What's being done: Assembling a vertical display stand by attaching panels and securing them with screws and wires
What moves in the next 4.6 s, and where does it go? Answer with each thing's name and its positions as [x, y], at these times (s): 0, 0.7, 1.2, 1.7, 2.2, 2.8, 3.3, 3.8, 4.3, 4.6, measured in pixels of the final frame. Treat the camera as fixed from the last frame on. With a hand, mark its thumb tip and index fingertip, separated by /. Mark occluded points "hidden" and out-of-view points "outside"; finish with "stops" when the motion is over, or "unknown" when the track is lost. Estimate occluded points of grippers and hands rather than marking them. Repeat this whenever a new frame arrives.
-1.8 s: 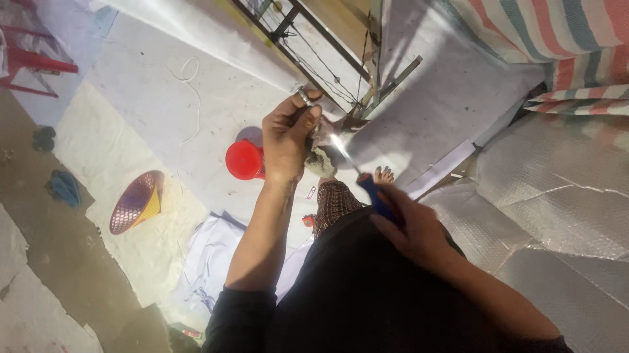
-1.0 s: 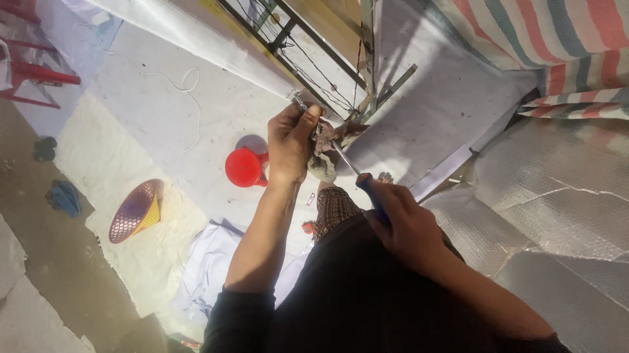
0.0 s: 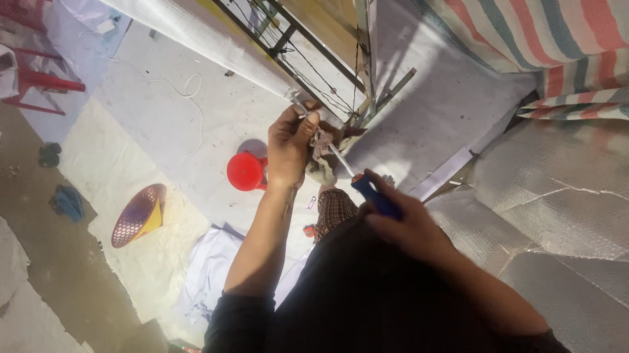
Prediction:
blue-handled screwdriver: [358, 180] [357, 177] [362, 200] [428, 121] [408, 140] [416, 110] [420, 111] [418, 111] [423, 109] [431, 107]
dirty gray rag: [321, 157] [319, 149] [334, 181] [342, 151] [357, 151] [351, 13] stops
left hand: [317, 109]/[319, 102] [311, 106]/[311, 96] [328, 141]/[336, 144] [341, 126]/[346, 107] [365, 118]/[362, 89] [363, 13]/outside [364, 11]/outside stops
right hand: [365, 219]/[364, 173] [356, 213]/[362, 167] [368, 234]/[360, 189] [417, 157]/[435, 112] [403, 169]/[418, 131] [413, 138]/[423, 104] [416, 141]/[427, 104] [414, 140]/[427, 103] [423, 136]/[436, 100] [435, 134]/[445, 96]

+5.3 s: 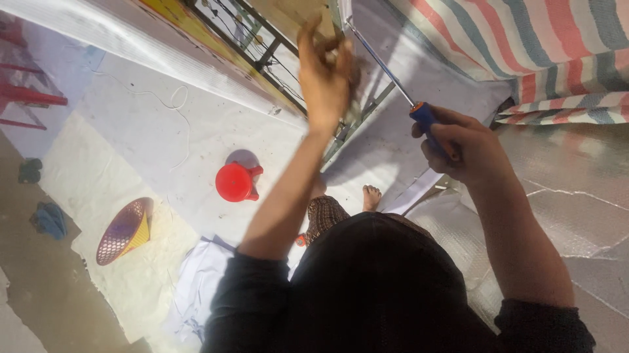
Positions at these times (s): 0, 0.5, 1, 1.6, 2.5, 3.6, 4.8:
blue-handled screwdriver: [418, 109] [417, 110] [412, 117] [410, 117] [400, 127] [401, 131] [384, 167]
dirty gray rag: [350, 83] [387, 115] [381, 116] [379, 113] [372, 127] [375, 144] [365, 168]
left hand: [348, 46]/[332, 29] [391, 66]/[393, 66] [389, 63]/[392, 66] [384, 57]/[386, 61] [383, 71]/[391, 76] [399, 84]/[408, 92] [379, 126]/[386, 136]
right hand: [431, 137]/[413, 108] [433, 146]/[438, 124] [429, 154]/[433, 128] [424, 160]/[429, 127] [420, 155]/[418, 132] [410, 162]/[414, 134] [400, 161]/[381, 158]

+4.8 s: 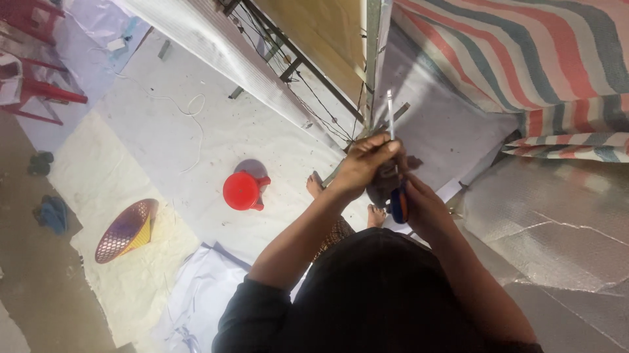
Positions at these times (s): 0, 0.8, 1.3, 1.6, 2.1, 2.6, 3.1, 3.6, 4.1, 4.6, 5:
blue-handled screwdriver: [399, 184] [298, 200] [273, 205] [270, 202] [271, 196] [277, 182] [306, 187] [376, 201] [379, 194] [378, 188] [375, 189]
dirty gray rag: [383, 183] [399, 163] [308, 211] [310, 216] [310, 208] [315, 188] [325, 189] [275, 181] [296, 138] stops
metal display stand with banners: [305, 64] [305, 64] [305, 64] [307, 71] [303, 65] [298, 64] stops
left hand: [400, 145]/[406, 154] [305, 179]/[307, 169] [289, 187]/[297, 185] [291, 186]/[299, 186] [303, 187]/[301, 182] [297, 165]/[302, 163] [303, 165]/[307, 162] [273, 153]/[260, 145] [312, 128]/[288, 124] stops
right hand: [413, 180]/[394, 177] [409, 173]/[410, 168] [344, 170]/[340, 166] [325, 122]/[315, 115] [316, 112]/[309, 108] [298, 120]/[305, 103] [320, 189]/[310, 186] [378, 218]/[374, 207] [382, 207]/[376, 200] [381, 204]/[380, 194] [382, 201]/[375, 198]

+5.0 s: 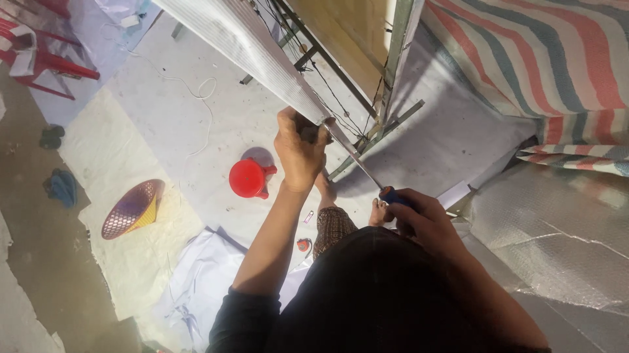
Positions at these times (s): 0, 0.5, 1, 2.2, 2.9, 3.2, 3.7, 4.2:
blue-handled screwdriver: [386, 193] [390, 190] [380, 197] [398, 200] [381, 190] [426, 196] [337, 190] [297, 164]
dirty gray rag: [309, 132] [308, 131] [305, 132] [323, 151] [327, 148] [319, 184] hidden hidden
metal display stand with banners: [314, 59] [310, 61] [307, 62] [304, 63] [266, 65] [249, 56] stops
left hand: [326, 123]/[301, 115] [322, 125]/[299, 117] [327, 122]/[301, 115] [341, 147]/[329, 145] [338, 147]/[327, 156] [335, 168]/[329, 163] [345, 185]/[350, 183] [312, 172]/[313, 169]
right hand: [393, 207]/[385, 203] [390, 206]/[395, 190] [391, 206]/[380, 192] [398, 216]/[400, 195] [382, 203]/[384, 189] [414, 200]/[421, 190] [343, 194]/[346, 185] [324, 156]/[340, 139]

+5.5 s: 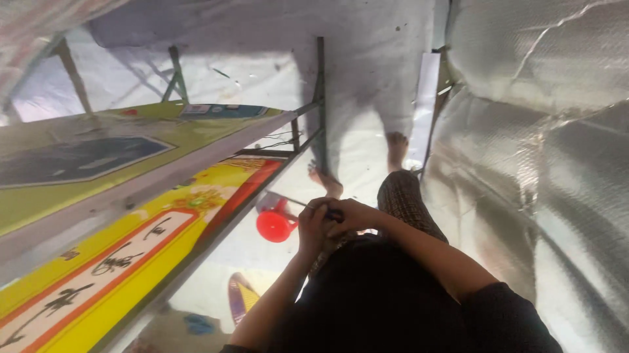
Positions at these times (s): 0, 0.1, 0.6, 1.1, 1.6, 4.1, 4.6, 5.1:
blue-handled screwdriver: [324, 211] [333, 207] [337, 129] [293, 96] [312, 90] [277, 238] [304, 190] [281, 200]
dirty gray rag: hidden hidden [332, 145] [286, 112] [305, 105] [271, 236] [294, 193] [272, 202]
metal display stand with banners: [157, 191] [157, 191] [157, 191] [208, 149] [242, 134] [200, 203] [209, 179] [189, 175]
left hand: [325, 208]/[331, 202] [334, 204]/[337, 196] [274, 203]/[266, 201] [275, 179]/[275, 170] [286, 173]/[270, 193] unknown
right hand: [324, 237]/[324, 214] [337, 234]/[337, 214] [334, 147]/[335, 142] [294, 114]/[291, 109] [305, 106]/[312, 100] [273, 233]/[273, 231] [301, 193]/[297, 189] [280, 197]/[278, 197]

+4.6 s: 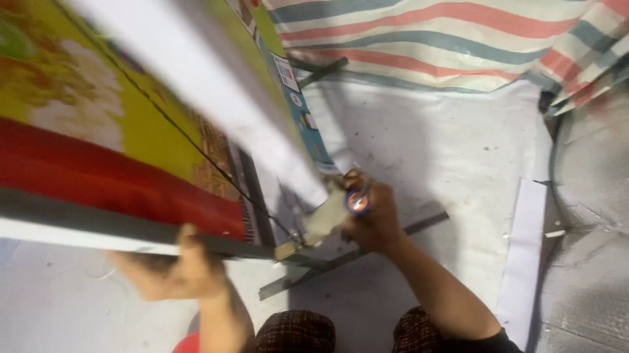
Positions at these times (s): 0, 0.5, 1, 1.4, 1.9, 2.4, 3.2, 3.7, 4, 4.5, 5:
blue-handled screwdriver: [358, 202] [289, 216] [298, 218] [433, 165] [543, 304] [448, 271] [410, 351] [435, 350] stops
dirty gray rag: [326, 216] [267, 224] [278, 234] [402, 173] [500, 289] [411, 280] outside [411, 352] stops
metal display stand with banners: [187, 137] [157, 149] [160, 155] [213, 156] [213, 156] [213, 156] [211, 164] [206, 184] [208, 183] [209, 178] [205, 172]
small red plastic stool: [187, 346] [187, 346] [187, 346] outside outside outside stops
left hand: [179, 233]/[95, 242] [105, 223]/[48, 238] [177, 268]/[155, 254] [230, 303]/[227, 284] [253, 348]/[259, 349] [266, 303]/[274, 299] [91, 224]/[27, 235] [154, 212]/[79, 221] [160, 213]/[108, 221] [181, 214]/[110, 208] [172, 211]/[115, 218]
right hand: [342, 217]/[339, 202] [288, 221]/[287, 212] [283, 232]/[288, 223] [407, 181]/[405, 172] [501, 289]/[504, 295] [414, 286]/[425, 270] outside/[430, 341] [374, 350]/[373, 351] [378, 352]/outside outside [351, 334]/[349, 339]

